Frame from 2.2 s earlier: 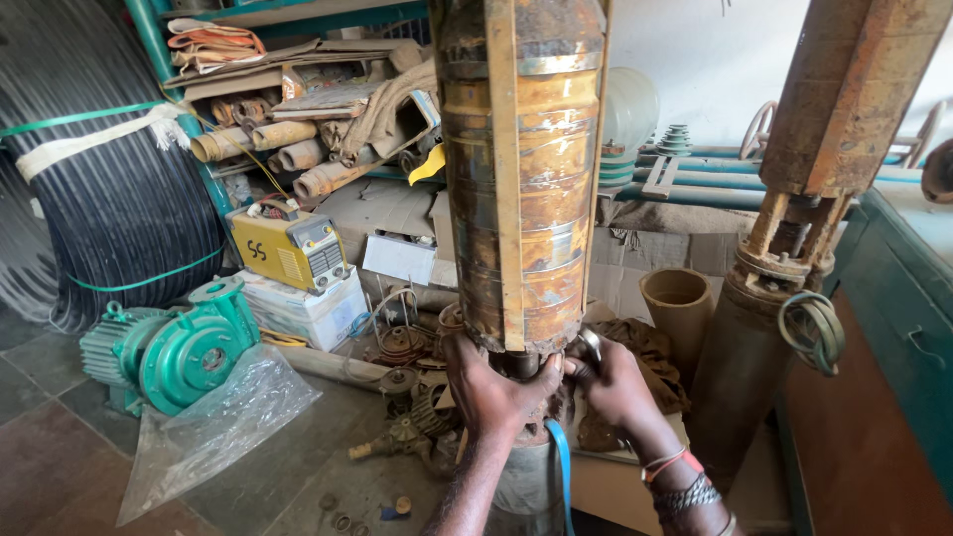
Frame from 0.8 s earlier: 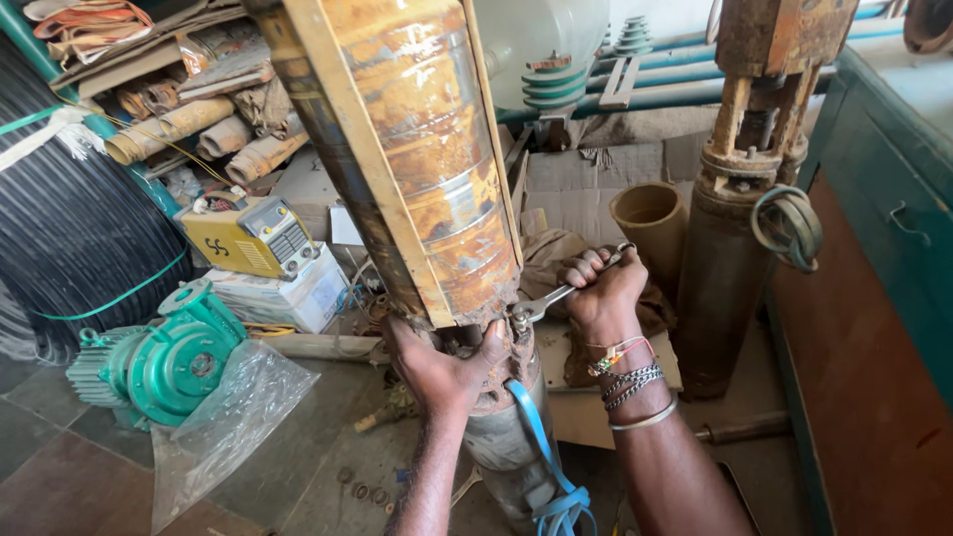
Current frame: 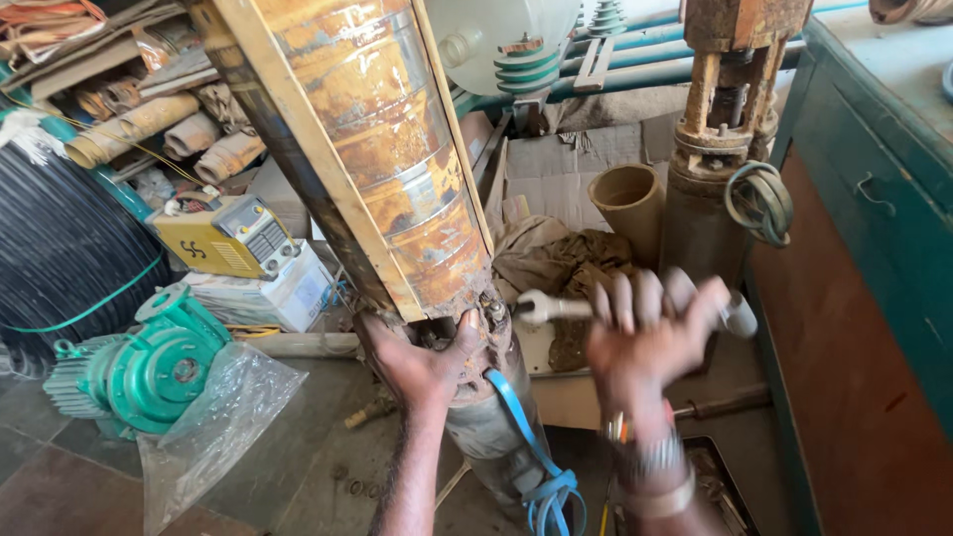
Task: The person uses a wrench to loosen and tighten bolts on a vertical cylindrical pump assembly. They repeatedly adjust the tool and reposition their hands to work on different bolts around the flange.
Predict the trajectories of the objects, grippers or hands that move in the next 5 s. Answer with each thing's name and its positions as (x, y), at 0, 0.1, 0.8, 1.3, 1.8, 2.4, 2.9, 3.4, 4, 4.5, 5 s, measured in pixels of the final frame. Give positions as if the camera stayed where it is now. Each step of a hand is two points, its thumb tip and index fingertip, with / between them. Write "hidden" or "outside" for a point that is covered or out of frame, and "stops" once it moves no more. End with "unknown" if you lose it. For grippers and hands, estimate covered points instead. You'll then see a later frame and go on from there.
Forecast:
steel combination wrench: (633, 310) (604, 282) (587, 430) (593, 277) (545, 266) (602, 295) (548, 463) (586, 306) (574, 288) (620, 424) (589, 321)
right hand: (727, 286)/(666, 325) (685, 245)/(641, 277) (572, 360)/(570, 374) (652, 244)/(615, 274) (591, 227)/(565, 255) (641, 266)/(613, 298) (627, 424)/(558, 439) (623, 283)/(588, 316) (618, 246)/(597, 285) (634, 364)/(593, 399) (611, 288)/(580, 327)

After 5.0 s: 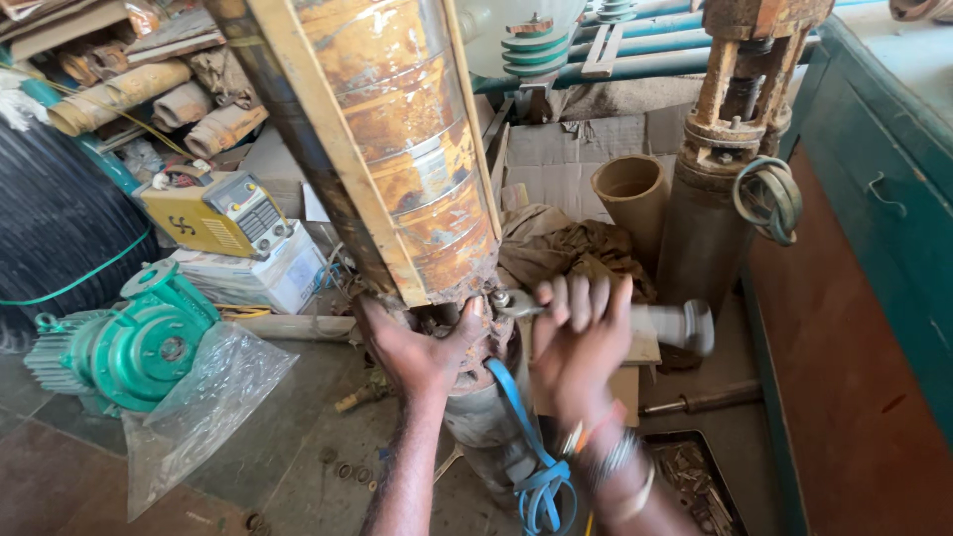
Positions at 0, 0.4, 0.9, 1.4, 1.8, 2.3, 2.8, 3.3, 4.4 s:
steel combination wrench: (599, 314) (594, 270) (526, 256) (540, 257) (539, 256) (555, 285) (631, 269) (592, 338) (639, 309)
rusty yellow cylindrical pump assembly: (429, 238) (429, 238) (430, 250) (438, 250) (422, 262) (429, 261) (431, 254) (429, 251) (431, 244)
left hand: (476, 299)/(393, 276) (477, 302)/(392, 277) (475, 301)/(390, 277) (358, 336)/(378, 284) (417, 321)/(380, 291) (478, 323)/(390, 278) stops
right hand: (623, 280)/(590, 320) (551, 290)/(551, 303) (496, 304)/(527, 301) (506, 302)/(518, 294) (506, 300)/(518, 290) (526, 289)/(511, 300) (666, 240)/(629, 262) (599, 317)/(576, 320) (638, 293)/(615, 304)

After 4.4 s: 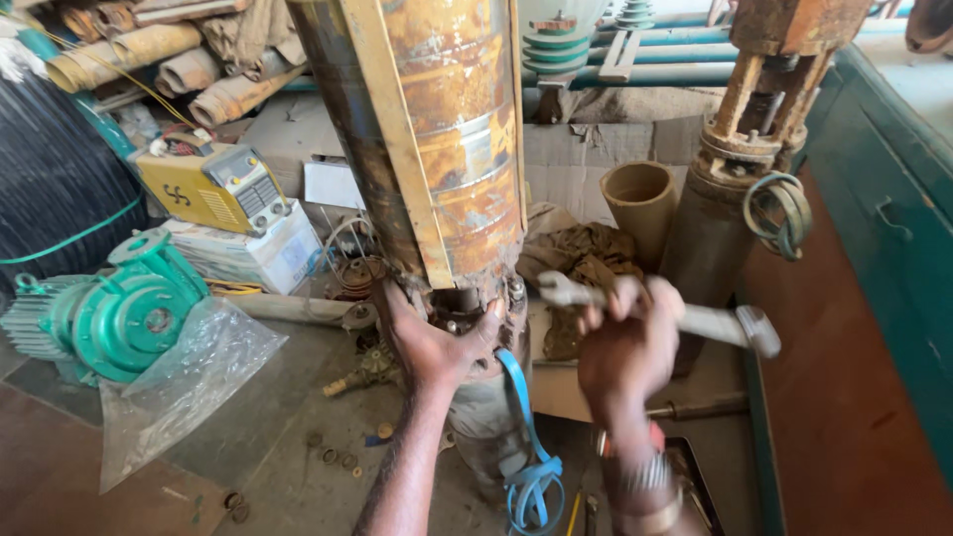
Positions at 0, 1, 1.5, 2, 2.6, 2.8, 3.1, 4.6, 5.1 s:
steel combination wrench: (655, 310) (603, 298) (579, 273) (672, 355) (554, 256) (543, 251) (603, 270) (539, 441) (602, 384)
right hand: (655, 294)/(631, 304) (603, 282)/(587, 290) (595, 249)/(585, 251) (619, 311)/(601, 312) (509, 300)/(515, 294) (508, 298)/(516, 294) (605, 252)/(588, 261) (613, 430)/(563, 436) (632, 330)/(583, 354)

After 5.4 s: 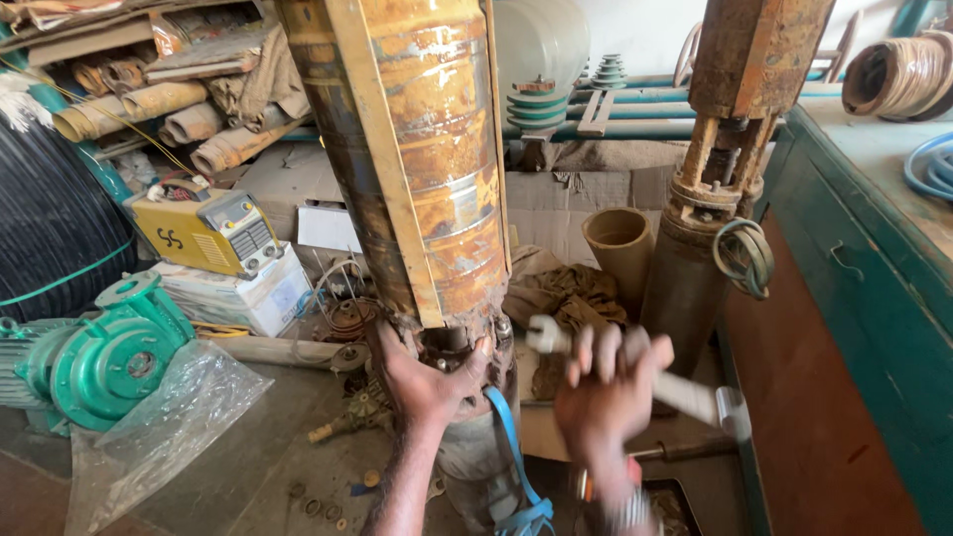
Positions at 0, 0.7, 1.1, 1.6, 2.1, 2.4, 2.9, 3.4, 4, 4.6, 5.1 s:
steel combination wrench: (637, 375) (620, 344) (580, 394) (583, 314) (610, 330) (561, 411) (540, 440) (589, 324) (577, 326) (594, 327) (624, 382)
left hand: (483, 347)/(405, 307) (486, 346)/(404, 306) (482, 348)/(402, 305) (487, 345)/(404, 308) (419, 339)/(399, 308) (412, 338)/(397, 311) (414, 338)/(395, 309) (413, 337)/(392, 304) (425, 336)/(394, 307) (429, 328)/(393, 304) (418, 335)/(387, 302)
right hand: (653, 342)/(615, 372) (650, 314)/(615, 343) (603, 339)/(571, 371) (607, 281)/(587, 312) (624, 296)/(596, 330) (600, 340)/(569, 367) (564, 368)/(538, 374) (610, 282)/(589, 318) (607, 291)/(584, 322) (629, 294)/(598, 319) (653, 347)/(606, 362)

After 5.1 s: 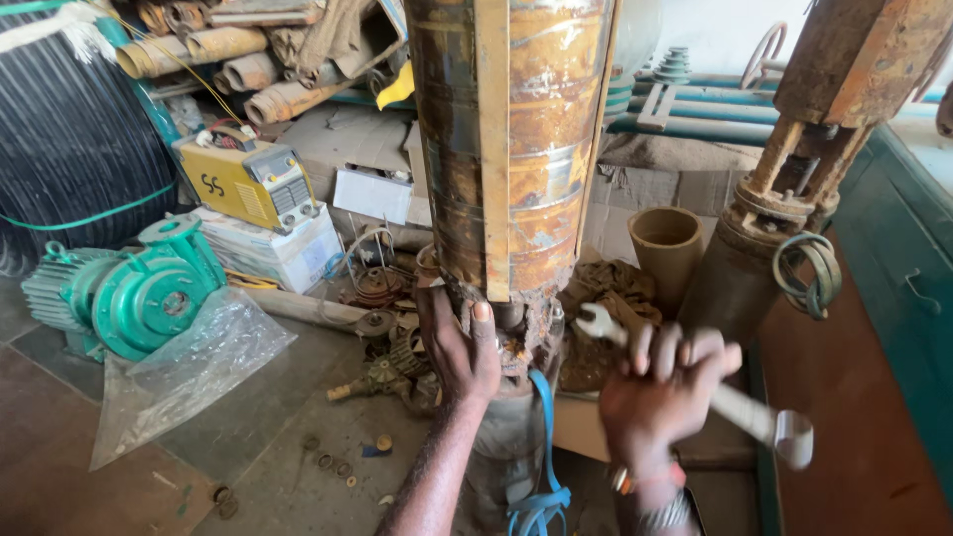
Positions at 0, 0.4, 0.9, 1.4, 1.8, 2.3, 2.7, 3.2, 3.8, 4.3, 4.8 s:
steel combination wrench: (689, 378) (623, 414) (647, 326) (665, 321) (602, 412) (662, 328) (700, 381) (617, 444) (573, 463) (660, 343) (674, 388)
rusty yellow cylindrical pump assembly: (503, 246) (503, 248) (501, 245) (495, 240) (504, 236) (507, 234) (504, 217) stops
left hand: (479, 302)/(444, 265) (481, 299)/(452, 271) (479, 301)/(446, 268) (483, 303)/(448, 268) (537, 314)/(457, 270) (540, 316)/(459, 270) (541, 318)/(459, 273) (541, 318)/(460, 284) (544, 318)/(464, 276) stops
right hand: (727, 346)/(672, 356) (674, 369)/(629, 377) (680, 296)/(650, 315) (691, 291)/(663, 312) (671, 360)/(639, 370) (696, 296)/(665, 322) (738, 355)/(687, 366) (691, 437)/(633, 412) (665, 424)/(606, 399) (704, 320)/(661, 342) (738, 371)/(675, 386)

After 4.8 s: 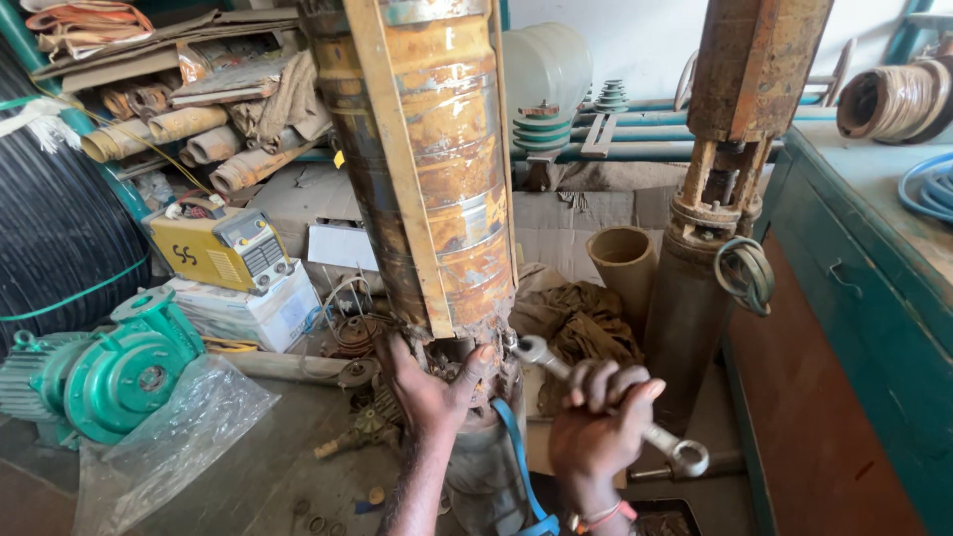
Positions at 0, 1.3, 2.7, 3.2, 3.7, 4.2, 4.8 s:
steel combination wrench: (610, 402) (607, 353) (537, 317) (534, 307) (560, 293) (568, 294) (560, 290)
rusty yellow cylindrical pump assembly: (450, 265) (452, 274) (476, 299) (469, 338) (488, 336) (489, 373) (486, 345)
left hand: (488, 349)/(411, 319) (489, 353)/(414, 322) (414, 324)/(420, 312) (415, 348)/(438, 331) (425, 341)/(426, 336) (415, 338)/(387, 333) (400, 386)/(394, 382)
right hand: (662, 380)/(612, 401) (654, 317)/(632, 350) (480, 352)/(515, 303) (486, 340)/(489, 298) (529, 309)/(527, 284) (535, 312)/(551, 289) (526, 309)/(539, 279)

